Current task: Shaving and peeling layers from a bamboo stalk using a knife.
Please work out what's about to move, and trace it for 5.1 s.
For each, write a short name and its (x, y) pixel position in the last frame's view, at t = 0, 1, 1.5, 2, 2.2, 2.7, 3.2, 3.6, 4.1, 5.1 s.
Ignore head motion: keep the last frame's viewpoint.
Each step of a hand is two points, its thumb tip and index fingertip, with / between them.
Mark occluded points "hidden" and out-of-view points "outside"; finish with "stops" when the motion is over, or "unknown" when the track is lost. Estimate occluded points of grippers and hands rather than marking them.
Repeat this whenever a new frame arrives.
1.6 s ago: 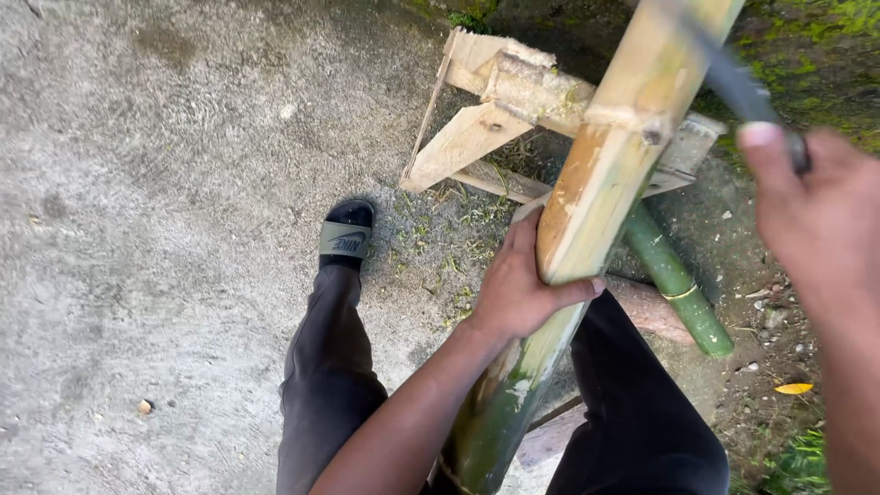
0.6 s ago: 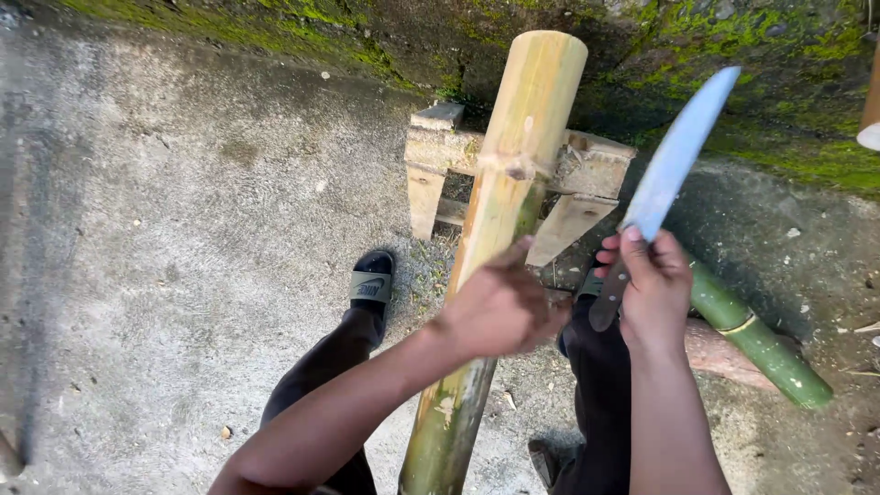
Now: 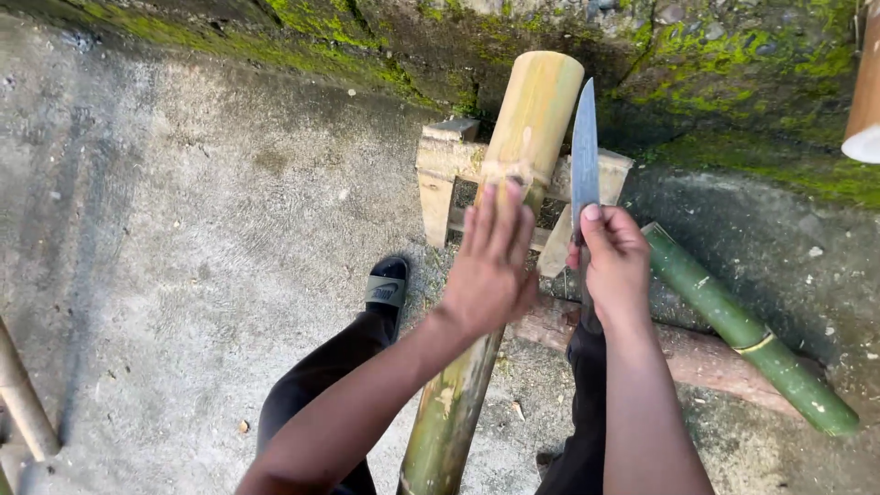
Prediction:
steel knife with dark wooden handle: (586, 193) (570, 174) (562, 171) stops
left hand: (534, 257)/(511, 230) (522, 151)/(500, 143) (523, 169)/(503, 154) (523, 175)/(498, 160) (524, 174)/(498, 159) (523, 178)/(497, 164) (523, 176)/(496, 163) (524, 171)/(497, 158) (523, 168)/(497, 156) (518, 174)/(492, 163)
right hand: (595, 208)/(584, 222) (555, 182)/(577, 169) (551, 185)/(568, 171) (552, 190)/(569, 175) (551, 189)/(571, 178) (554, 191)/(576, 179) (554, 190)/(579, 179) (553, 189)/(578, 179) stops

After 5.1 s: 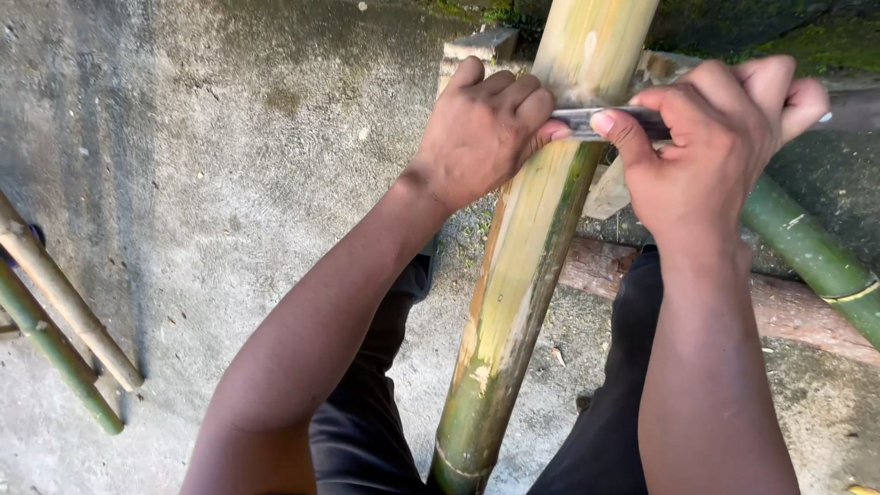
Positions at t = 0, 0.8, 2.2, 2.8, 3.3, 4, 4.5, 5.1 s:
steel knife with dark wooden handle: (627, 124) (625, 126) (737, 126) (750, 121) (646, 138) (560, 111) (558, 88) (558, 98)
left hand: (568, 128)/(532, 113) (567, 127)/(532, 115) (564, 147)/(497, 80) (624, 329)/(578, 341) (571, 242)/(539, 197) (542, 146)/(466, 117) (541, 102)/(433, 92) (539, 109)/(441, 90)
right hand: (613, 139)/(650, 127) (612, 140)/(645, 127) (788, 75)/(738, 116) (756, 127)/(746, 132) (672, 134)/(654, 146) (631, 118)/(656, 105) (612, 106)/(636, 91) (615, 106)/(637, 95)

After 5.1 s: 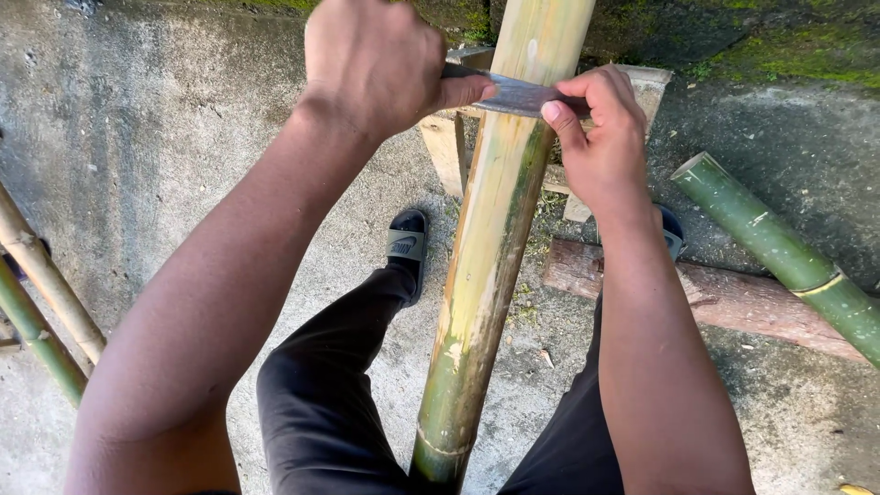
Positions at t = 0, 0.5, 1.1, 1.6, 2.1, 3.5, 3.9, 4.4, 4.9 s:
steel knife with dark wooden handle: (495, 92) (491, 93) (491, 94) (490, 99) (488, 106) (481, 125) (484, 126) (486, 133) (487, 139)
left hand: (478, 101)/(394, 86) (472, 109)/(391, 92) (468, 106)/(395, 94) (464, 114)/(390, 101) (463, 119)/(387, 108) (459, 141)/(389, 129) (462, 139)/(389, 126) (462, 147)/(391, 135) (460, 159)/(398, 135)
right hand: (545, 100)/(563, 90) (548, 102)/(565, 93) (549, 102)/(562, 91) (550, 108)/(562, 98) (547, 114)/(559, 103) (542, 133)/(552, 121) (544, 135)/(555, 123) (550, 141)/(558, 129) (550, 146)/(563, 143)

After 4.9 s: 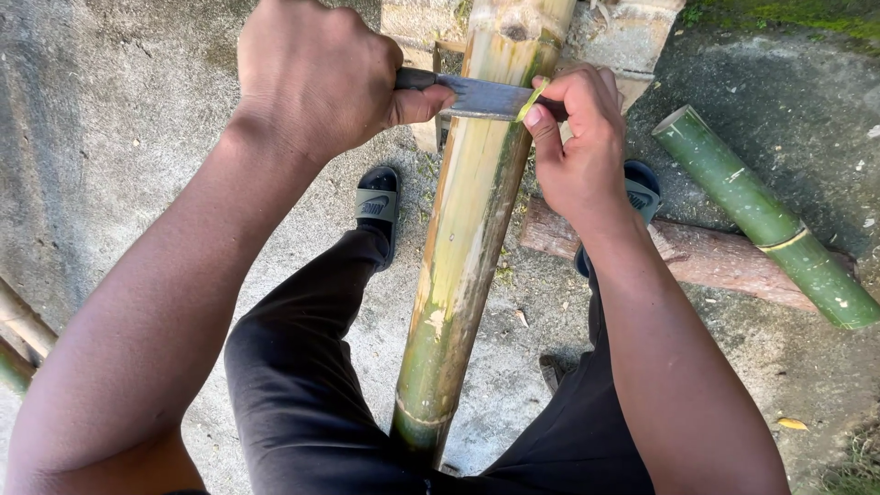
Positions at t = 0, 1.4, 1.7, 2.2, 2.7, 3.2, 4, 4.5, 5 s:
steel knife with dark wooden handle: (458, 95) (441, 176) (438, 201) (428, 236) (413, 283) (411, 327) (463, 56) (466, 41) (464, 72)
left hand: (428, 119)/(354, 90) (416, 193)/(335, 182) (418, 218)/(335, 209) (411, 256)/(325, 255) (397, 298)/(310, 308) (399, 342)/(317, 356) (442, 56)/(361, 52) (457, 48)/(382, 27) (446, 78)/(366, 64)
right hand: (528, 103)/(542, 100) (512, 178)/(527, 174) (509, 200)/(522, 198) (500, 236)/(509, 229) (484, 280)/(489, 270) (475, 327)/(484, 321) (543, 79)/(561, 67) (549, 63)/(557, 55) (541, 87)/(549, 84)

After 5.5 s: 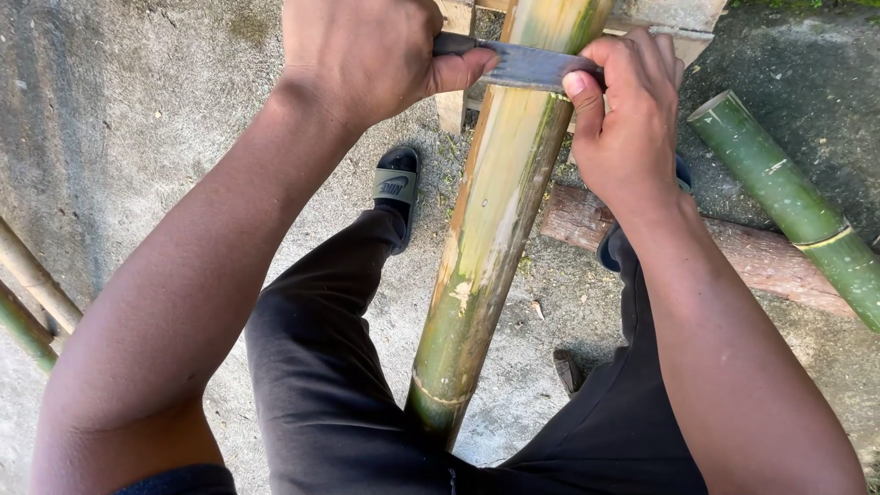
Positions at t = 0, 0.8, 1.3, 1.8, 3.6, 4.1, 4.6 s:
steel knife with dark wooden handle: (500, 63) (482, 132) (469, 175) (451, 223) outside outside outside
left hand: (484, 69)/(405, 56) (466, 146)/(389, 124) (459, 187)/(376, 172) (439, 236)/(353, 234) outside outside outside
right hand: (578, 76)/(585, 76) (551, 139)/(564, 142) (534, 177)/(547, 177) (520, 225)/(525, 214) (608, 7)/(624, 1) outside outside/(591, 3)

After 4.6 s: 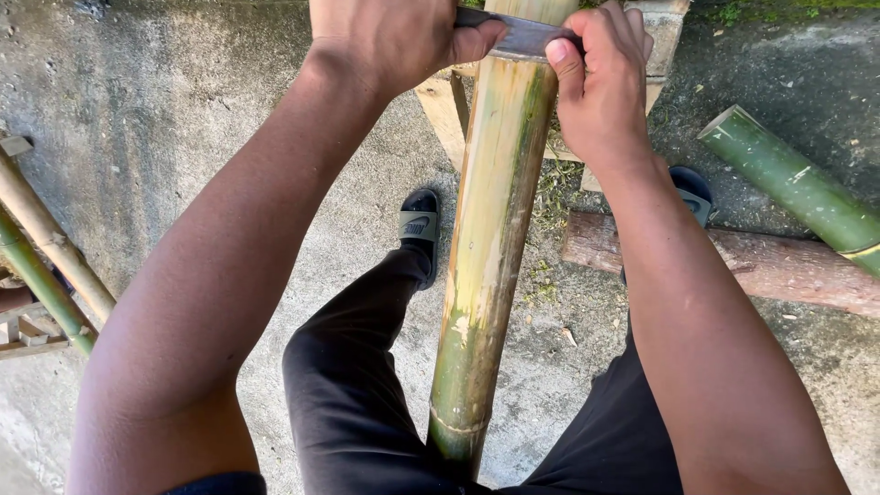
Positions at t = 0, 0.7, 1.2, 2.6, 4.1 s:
steel knife with dark wooden handle: (507, 36) (502, 46) (503, 53) (526, 56) (527, 63)
left hand: (502, 35)/(437, 16) (496, 48)/(431, 32) (493, 62)/(416, 43) unknown
right hand: (557, 42)/(565, 47) (557, 49)/(562, 54) (557, 57)/(563, 63) (570, 58)/(575, 53) (564, 79)/(570, 81)

